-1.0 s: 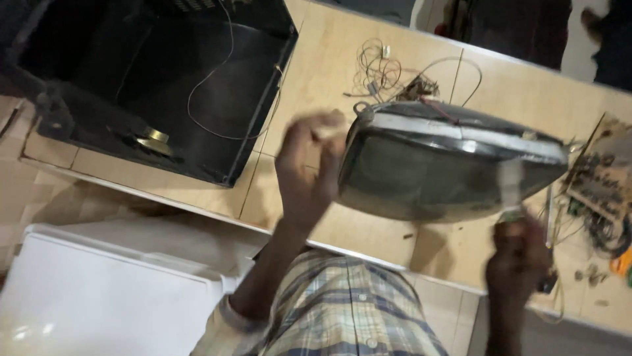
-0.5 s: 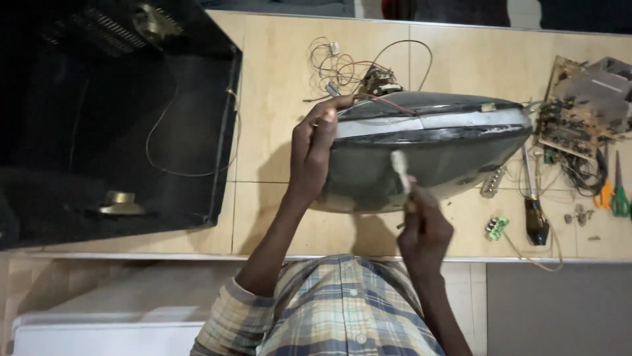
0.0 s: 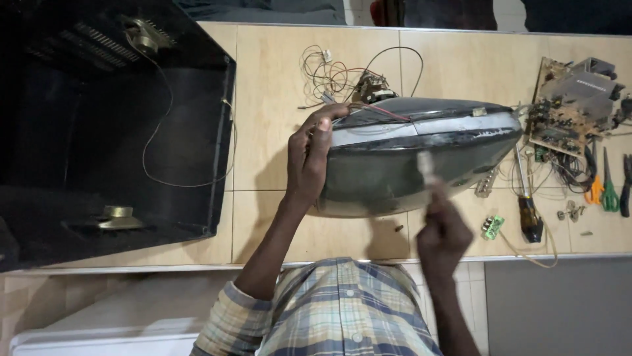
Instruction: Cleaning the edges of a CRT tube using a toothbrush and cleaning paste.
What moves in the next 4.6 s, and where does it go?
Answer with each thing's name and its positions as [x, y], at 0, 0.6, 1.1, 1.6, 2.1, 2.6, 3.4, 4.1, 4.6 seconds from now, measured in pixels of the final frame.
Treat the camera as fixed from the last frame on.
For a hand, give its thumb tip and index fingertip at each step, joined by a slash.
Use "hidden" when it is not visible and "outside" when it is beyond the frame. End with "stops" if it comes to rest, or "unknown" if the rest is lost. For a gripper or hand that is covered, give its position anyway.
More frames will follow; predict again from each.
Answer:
white and green toothbrush: [429, 176] [485, 173] [389, 176] [350, 174] [424, 175] [375, 180] [378, 187] [347, 231] [349, 231]
grey glass CRT tube: [410, 154] [413, 167] [407, 162] [406, 157] [403, 161] [405, 160] [413, 161] [408, 160] [407, 156]
left hand: [323, 124]/[347, 114] [328, 127]/[353, 116] [322, 125]/[346, 106] [321, 131]/[349, 113] [300, 143]/[331, 103] [299, 147]/[337, 110] [313, 142]/[344, 111] [316, 152]/[345, 123] [316, 146]/[348, 122]
right hand: [439, 205]/[433, 186] [481, 197]/[484, 172] [397, 215]/[382, 197] [385, 222]/[359, 188] [434, 218]/[431, 184] [399, 210]/[390, 191] [420, 223]/[397, 200] [384, 252]/[353, 229] [385, 252]/[362, 230]

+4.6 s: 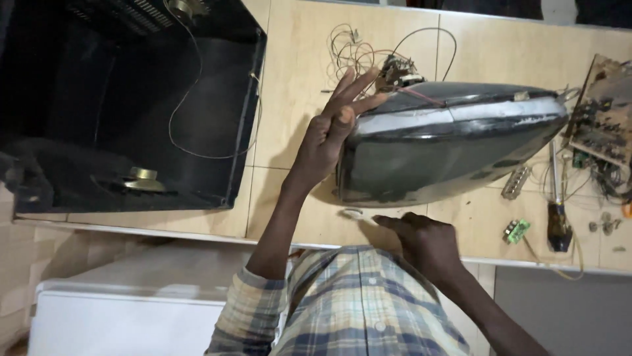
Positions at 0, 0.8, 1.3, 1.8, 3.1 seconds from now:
white and green toothbrush: [367, 218] [380, 141] [556, 141] [541, 144] [592, 160]
grey glass CRT tube: [444, 141] [458, 140] [454, 138] [457, 146] [475, 142]
left hand: [351, 120]/[385, 99] [357, 117]/[391, 103] [360, 113]/[386, 109] [352, 116]/[359, 77] [368, 119]/[386, 100]
right hand: [401, 244]/[381, 219] [412, 190]/[404, 151] [582, 178]/[582, 152] [584, 170]/[568, 143] [600, 187]/[593, 168]

